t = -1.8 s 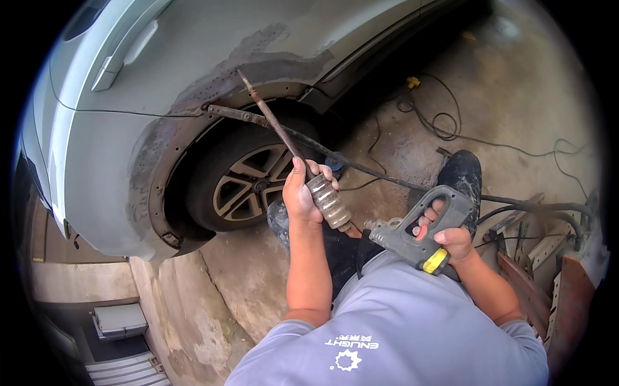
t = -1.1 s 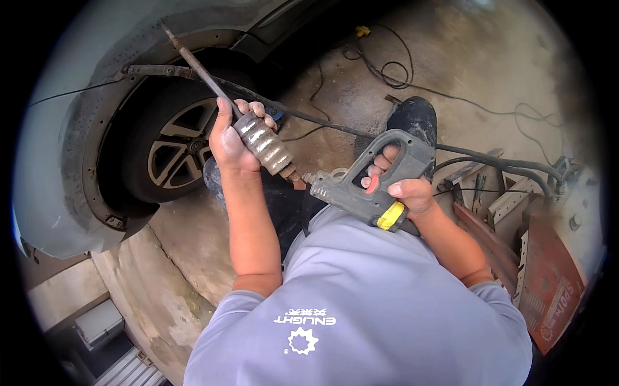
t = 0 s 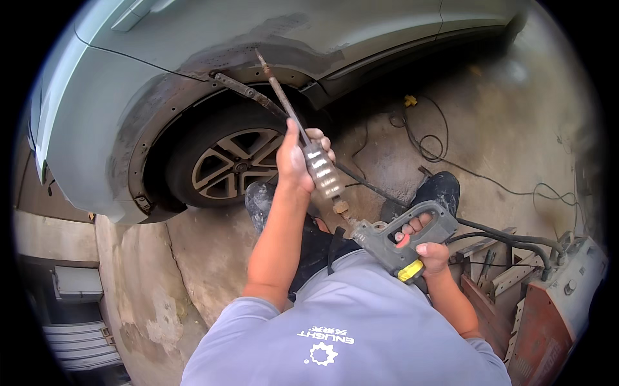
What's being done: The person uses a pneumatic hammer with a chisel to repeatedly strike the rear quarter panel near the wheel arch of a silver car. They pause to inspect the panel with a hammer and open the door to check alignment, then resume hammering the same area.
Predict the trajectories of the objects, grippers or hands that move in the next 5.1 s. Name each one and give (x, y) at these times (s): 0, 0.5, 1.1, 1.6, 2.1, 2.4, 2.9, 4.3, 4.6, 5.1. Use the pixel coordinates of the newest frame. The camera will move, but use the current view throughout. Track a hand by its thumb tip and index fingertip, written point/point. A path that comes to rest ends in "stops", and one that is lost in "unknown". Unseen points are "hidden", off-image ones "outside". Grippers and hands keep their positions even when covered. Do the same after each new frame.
steel slide hammer rod with ribbed weight: (307, 141) (300, 150) (307, 148) (306, 149) (308, 153) (310, 150) (303, 135) (279, 262) (300, 278) (293, 266)
gray welding gun with yellow band: (404, 241) (404, 239) (402, 242) (403, 239) (403, 240) (402, 238) (401, 240) (409, 234) (406, 235) (388, 239)
left hand: (290, 124)/(315, 137) (291, 141)/(307, 160) (299, 136)/(315, 156) (295, 137)/(313, 155) (293, 136)/(313, 152) (296, 136)/(314, 152) (277, 113)/(305, 125) (289, 263)/(284, 263) (314, 279)/(312, 280) (219, 171)/(181, 172)
right hand: (422, 249)/(422, 222) (421, 247)/(420, 220) (419, 248)/(419, 221) (420, 247)/(422, 223) (422, 248)/(420, 221) (420, 246)/(420, 220) (421, 250)/(421, 217) (414, 232)/(413, 223) (413, 235)/(410, 229) (393, 242)/(391, 229)

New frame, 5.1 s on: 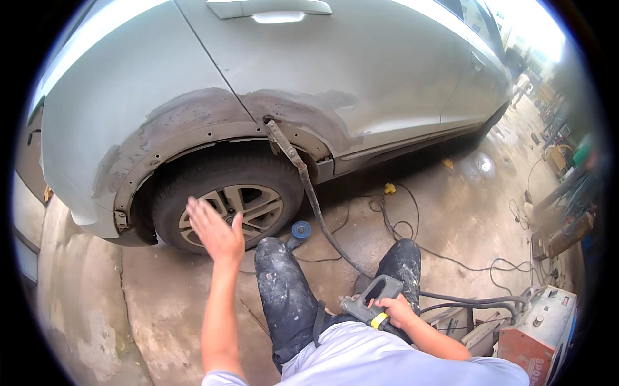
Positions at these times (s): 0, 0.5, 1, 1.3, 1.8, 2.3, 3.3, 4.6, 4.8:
gray welding gun with yellow band: (371, 302) (377, 298) (363, 291) stops
body hammer with dark handle: (393, 260) (393, 260) (389, 271) (389, 264) (431, 224) (332, 138) (293, 101) (214, 286) (223, 290)
left hand: (238, 214)/(201, 200) (272, 67)/(231, 40) (266, 64)/(230, 41) (307, 69)/(254, 51) (352, 130)/(339, 100) (210, 60)/(192, 21) (219, 60)/(199, 18) (224, 291)/(225, 291) (226, 295)/(236, 299)
right hand: (377, 304)/(375, 294) (394, 297)/(390, 282) (386, 277)/(391, 280) (377, 275)/(374, 280) (416, 233)/(416, 227) (314, 164)/(317, 145) (281, 121)/(286, 112) (277, 17)/(272, 12) (284, 15)/(275, 12)

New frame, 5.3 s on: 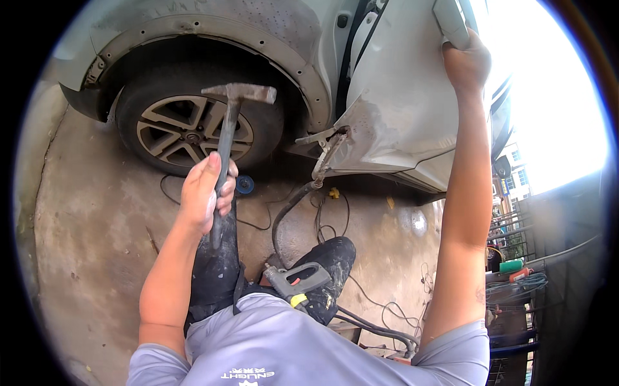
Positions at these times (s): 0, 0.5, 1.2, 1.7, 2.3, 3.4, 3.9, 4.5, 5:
body hammer with dark handle: (226, 140) (282, 141) (251, 136) (278, 146) (271, 145) (197, 185) (223, 197) (351, 256) (309, 145)
silver rear car door: (411, 87) (424, 98) (431, 111) (427, 112) (424, 111) (395, 87) (416, 82) stops
left hand: (215, 153)/(232, 173) (273, 154)/(270, 175) (251, 139)/(257, 161) (273, 156)/(273, 180) (271, 152)/(275, 179) (203, 177)/(201, 187) (243, 208)/(236, 209) (329, 27)/outside (276, 90)/(295, 56)
right hand: (449, 43)/(451, 29) (460, 53)/(463, 46) (466, 55)/(471, 52) (463, 65)/(462, 47) (458, 59)/(459, 42) (416, 5)/outside (243, 259)/(234, 244) (332, 266)/(332, 257) (307, 153)/(321, 144)

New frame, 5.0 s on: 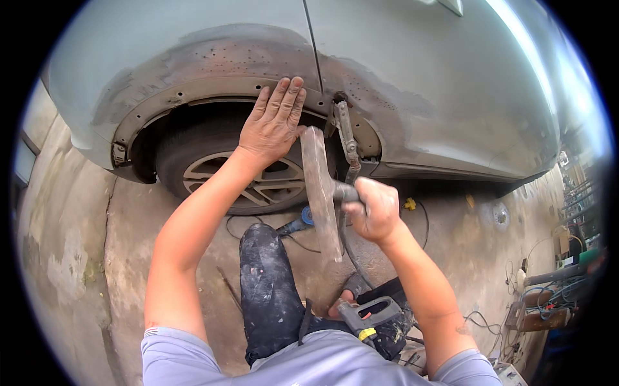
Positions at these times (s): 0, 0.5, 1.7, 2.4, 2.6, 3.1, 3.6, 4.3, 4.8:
body hammer with dark handle: (340, 192) (320, 128) (330, 113) (439, 266) (431, 303) (388, 350) (377, 341) (399, 325) (399, 325)
left hand: (300, 128)/(301, 88) (257, 123)/(249, 83) (272, 118)/(281, 84) (339, 63)/(332, 6) (368, 61)/(362, 8) (404, 116)/(408, 73) (257, 214)/(250, 202) (273, 221)/(257, 213) (267, 194)/(265, 200)
right hand: (339, 203)/(355, 188) (323, 136)/(340, 125) (324, 126)/(343, 124) (423, 265)/(416, 271) (421, 294)/(421, 298) (366, 339)/(370, 341) (370, 333)/(369, 336) (364, 316)/(360, 317) (419, 262)/(421, 260)

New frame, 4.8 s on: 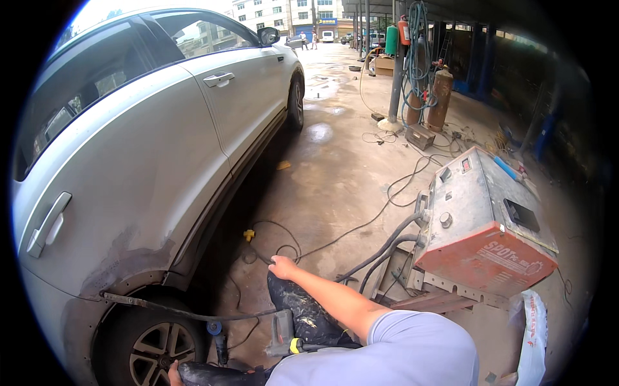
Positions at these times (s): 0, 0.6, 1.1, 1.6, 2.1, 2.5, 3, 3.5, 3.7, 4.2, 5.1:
gray welding gun with yellow band: (281, 334) (281, 334) (280, 341) (277, 351) (272, 355) (276, 351) (279, 347) (286, 340) (285, 339) (289, 340) (283, 353)
left hand: (173, 357)/(180, 359) (199, 385)/(204, 380) (225, 381)/(230, 377) (244, 380)/(249, 378) (257, 375)/(262, 374) (266, 376)/(270, 376) outside outside outside outside outside
right hand: (271, 266)/(275, 261) (270, 302)/(272, 289) (268, 329)/(271, 321) (262, 337)/(256, 333) (282, 365)/(272, 357) (281, 359)/(276, 351) (283, 354)/(278, 348) (288, 339)/(282, 332) (286, 337)/(281, 330) (290, 342)/(287, 335) (292, 364)/(288, 355)

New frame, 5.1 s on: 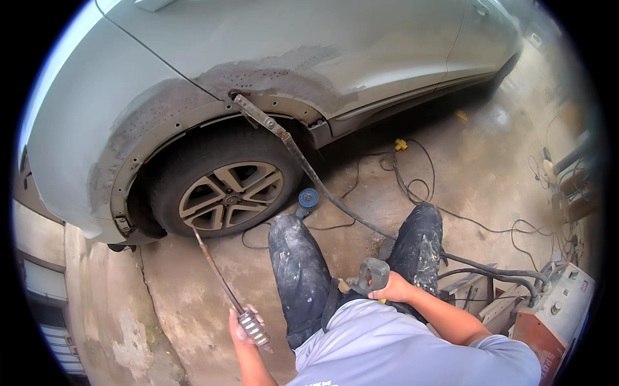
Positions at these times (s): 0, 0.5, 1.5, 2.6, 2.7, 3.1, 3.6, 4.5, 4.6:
steel slide hammer rod with ribbed weight: (235, 303) (308, 206) (310, 187) (320, 185) (320, 184) (313, 170) (312, 198) stops
gray welding gun with yellow band: (370, 278) (421, 278) (437, 298) (436, 295) (436, 295) (436, 292) (431, 291) (430, 294) (428, 296)
left hand: (234, 308)/(246, 310) (301, 196)/(324, 217) (303, 166)/(327, 184) (307, 164)/(331, 184) (307, 165)/(331, 184) (290, 147)/(323, 161) (302, 184)/(320, 209) (304, 178)/(326, 198) (304, 177)/(325, 198)
right hand: (369, 295)/(371, 283) (432, 290)/(423, 268) (452, 310)/(439, 279) (452, 301)/(452, 283) (450, 301)/(450, 283) (449, 303)/(447, 276) (449, 298)/(448, 282) (445, 305)/(443, 289) (443, 307)/(441, 292)

